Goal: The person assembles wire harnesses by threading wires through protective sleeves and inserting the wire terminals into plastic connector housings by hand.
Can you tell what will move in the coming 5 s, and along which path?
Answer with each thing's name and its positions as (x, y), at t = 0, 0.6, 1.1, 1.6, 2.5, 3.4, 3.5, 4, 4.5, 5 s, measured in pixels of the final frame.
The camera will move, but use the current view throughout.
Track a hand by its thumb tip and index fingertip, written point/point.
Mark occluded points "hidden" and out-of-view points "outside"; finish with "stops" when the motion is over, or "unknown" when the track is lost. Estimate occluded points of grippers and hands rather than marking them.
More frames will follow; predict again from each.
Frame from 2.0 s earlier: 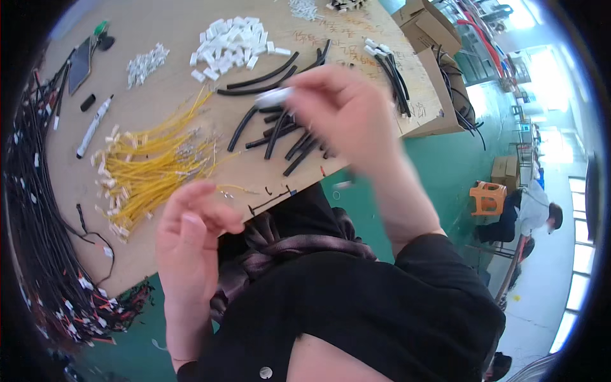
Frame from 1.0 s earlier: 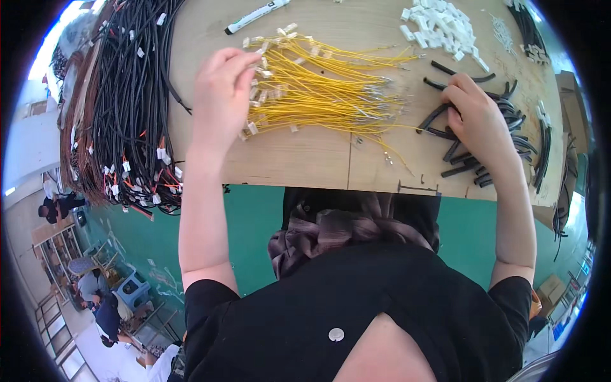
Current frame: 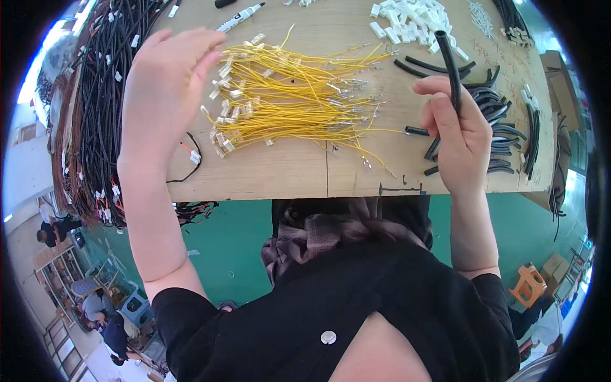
black protective sleeve: (453, 80) (330, 78) (434, 88) (429, 91) (427, 96) (445, 101) (442, 118) (454, 118) (482, 110) (411, 120)
yellow wire pair with terminals: (250, 52) (248, 136) (308, 126) (291, 135) (322, 133) (340, 141) (337, 141) (339, 136) (369, 110) (399, 121)
left hand: (210, 45)/(207, 29) (190, 191)/(189, 179) (293, 136)/(299, 127) (277, 149)/(277, 138) (311, 144)/(313, 135) (321, 148)/(321, 149) (325, 146)/(326, 147) (332, 148)/(328, 141) (292, 124)/(305, 116) (294, 133)/(297, 108)
right hand: (441, 96)/(424, 84) (297, 75)/(271, 84) (420, 78)/(361, 68) (458, 71)/(395, 81) (424, 79)/(386, 89) (376, 119)/(384, 108) (367, 128)/(376, 115) (381, 121)/(388, 116) (433, 95)/(423, 96) (318, 133)/(320, 129)

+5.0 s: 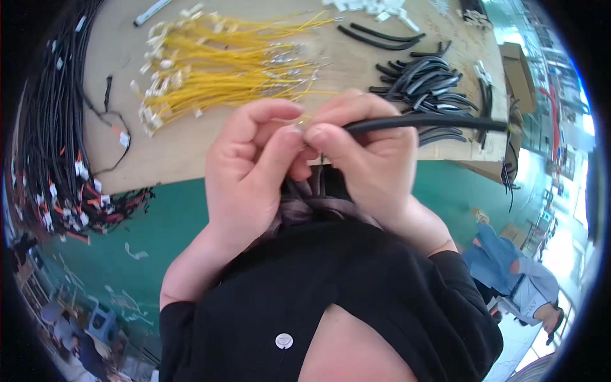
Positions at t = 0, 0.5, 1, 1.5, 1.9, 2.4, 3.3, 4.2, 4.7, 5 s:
black protective sleeve: (412, 120) (296, 129) (329, 139) (322, 133) hidden hidden hidden hidden hidden hidden
yellow wire pair with terminals: (401, 121) (296, 129) (348, 127) (331, 129) (327, 131) (304, 129) (299, 120) (334, 146) (348, 130) (339, 143)
white connector housing: hidden hidden hidden hidden hidden hidden (344, 99) (348, 140) (367, 114) (357, 127)
left hand: (294, 133)/(297, 108) (206, 181)/(204, 167) (331, 156)/(326, 122) (321, 136)/(325, 110) (315, 139)/(324, 126) (294, 138)/(300, 136) (289, 129)/(294, 131) (325, 150)/(327, 156) (341, 142)/(343, 138) (329, 148)/(334, 151)
right hand: (319, 134)/(321, 130) (403, 80)/(361, 73) (378, 92)/(347, 114) (357, 96)/(336, 113) (353, 90)/(339, 115) (353, 49)/(344, 66) (369, 110)/(348, 91) (371, 147)/(366, 133) (385, 104)/(360, 69) (375, 124)/(374, 93)

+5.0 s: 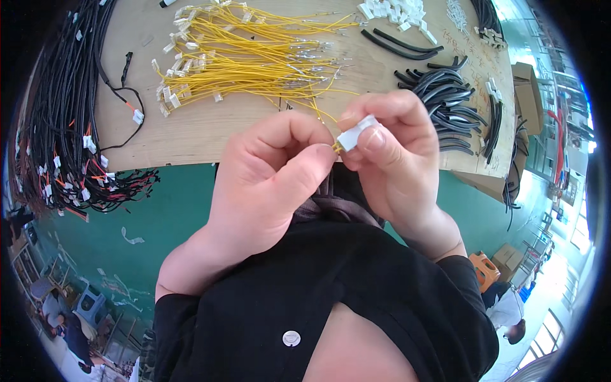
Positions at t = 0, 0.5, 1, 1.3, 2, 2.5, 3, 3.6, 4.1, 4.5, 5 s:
black protective sleeve: hidden hidden hidden hidden (314, 126) hidden hidden hidden hidden hidden (408, 111)
yellow wire pair with terminals: (337, 148) (337, 143) (329, 137) (324, 134) (314, 126) (323, 121) (335, 116) (329, 119) (331, 126) (371, 117) (408, 111)
white connector housing: (356, 134) (353, 128) (334, 133) (324, 118) (278, 87) (320, 111) (317, 110) (317, 114) (316, 120) (320, 126) (405, 79)
small white locking clip: hidden hidden hidden hidden outside (332, 97) (345, 93) (332, 120) (335, 127) (331, 133) (415, 83)
left hand: (327, 153)/(332, 156) (333, 148)/(334, 153) (323, 147)/(322, 137) (332, 147)/(334, 114) (264, 74)/(274, 71) (308, 102)/(315, 89) (298, 97)/(316, 89) (300, 106)/(304, 91) (295, 110)/(302, 97) (303, 116)/(310, 102) (305, 138)/(317, 106)
right hand: (375, 131)/(374, 101) (354, 138)/(373, 113) (324, 44)/(314, 46) outside (319, 3)/outside (347, 106)/(343, 83) (354, 117)/(346, 82) (336, 133)/(335, 111) (336, 138)/(343, 114) (333, 139)/(342, 118) (425, 91)/(424, 82)

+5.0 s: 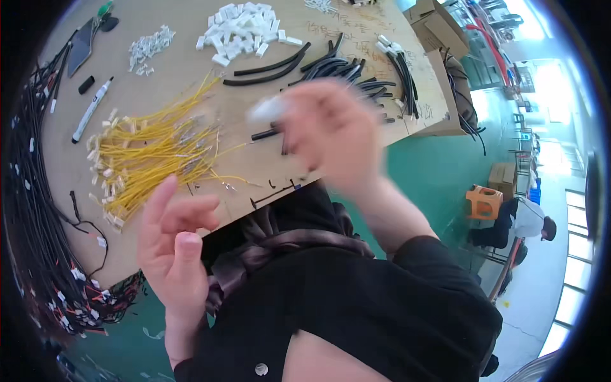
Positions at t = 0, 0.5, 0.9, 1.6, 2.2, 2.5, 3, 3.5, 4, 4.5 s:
black protective sleeve: hidden hidden (357, 34) (332, 75) (204, 180) (230, 162) (242, 148) (246, 163) (298, 138) (280, 138)
yellow wire pair with terminals: hidden hidden hidden (144, 106) (174, 191) (184, 212) (187, 196) (196, 204) (207, 211) (219, 213)
left hand: (193, 225)/(191, 195) (137, 196)/(132, 180) (127, 203)/(122, 197) (118, 117)/(118, 112) (169, 235)/(162, 239) (169, 277)/(161, 278) (183, 216)/(182, 214) (189, 225)/(188, 220) (201, 223)/(198, 220) (207, 226)/(202, 219)
right hand: (291, 110)/(287, 102) (369, 52)/(353, 36) (379, 45)/(373, 35) (324, 63)/(320, 92) (175, 175)/(164, 191) (195, 162)/(186, 168) (218, 127)/(200, 135) (214, 156)/(198, 164) (305, 82)/(252, 110) (275, 87)/(236, 121)

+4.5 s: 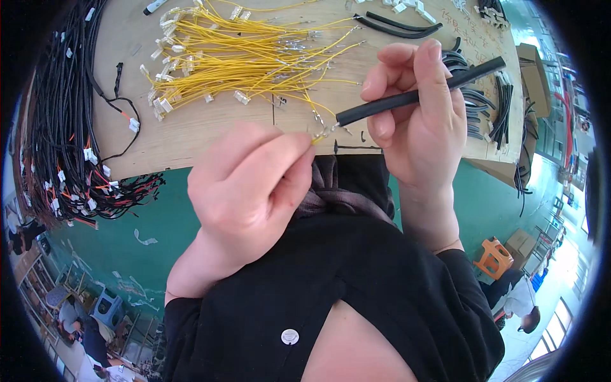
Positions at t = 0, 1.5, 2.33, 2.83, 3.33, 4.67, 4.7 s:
black protective sleeve: (422, 95) (391, 100) (400, 93) (401, 109) (414, 103) (435, 98) (436, 98)
yellow wire pair with terminals: (317, 138) (306, 137) (319, 129) (321, 143) (321, 141) (341, 137) (340, 138)
left hand: (291, 148)/(297, 136) (304, 145)/(300, 131) (302, 141)/(301, 132) (309, 151)/(305, 147) (318, 155)/(319, 141) (318, 147)/(335, 144) (321, 149)/(335, 145)
right hand: (440, 48)/(381, 54) (360, 102)/(358, 96) (379, 97)/(362, 92) (375, 108)/(362, 113) (370, 108)/(359, 108) (403, 101)/(378, 103) (404, 101)/(379, 103)

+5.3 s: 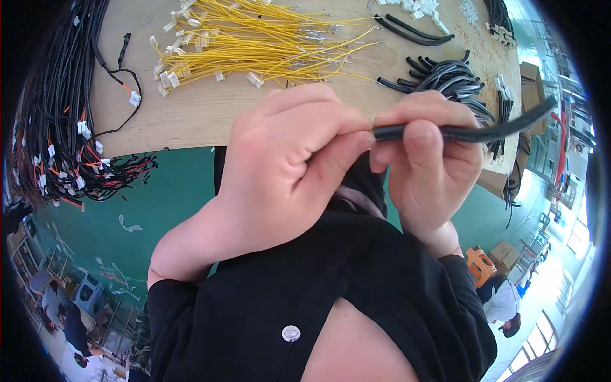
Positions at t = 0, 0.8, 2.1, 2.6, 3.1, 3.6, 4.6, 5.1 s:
black protective sleeve: (470, 135) (477, 115) (468, 115) (462, 112) (470, 146) (483, 142) (471, 139) (453, 127)
yellow wire pair with terminals: (371, 134) (370, 125) (374, 115) (372, 121) (371, 123) (382, 125) (385, 129) (346, 128)
left hand: (355, 141)/(357, 135) (354, 155)/(358, 111) (345, 130)/(349, 109) (350, 124)/(356, 106) (355, 131)/(361, 116) (351, 129)/(358, 115) (346, 129)/(362, 124) (336, 137)/(340, 133)
right hand: (423, 126)/(404, 114) (464, 108)/(426, 98) (450, 106)/(413, 96) (432, 113)/(408, 97) (413, 136)/(410, 109) (446, 140)/(435, 107) (437, 139)/(423, 112) (384, 129)/(376, 122)

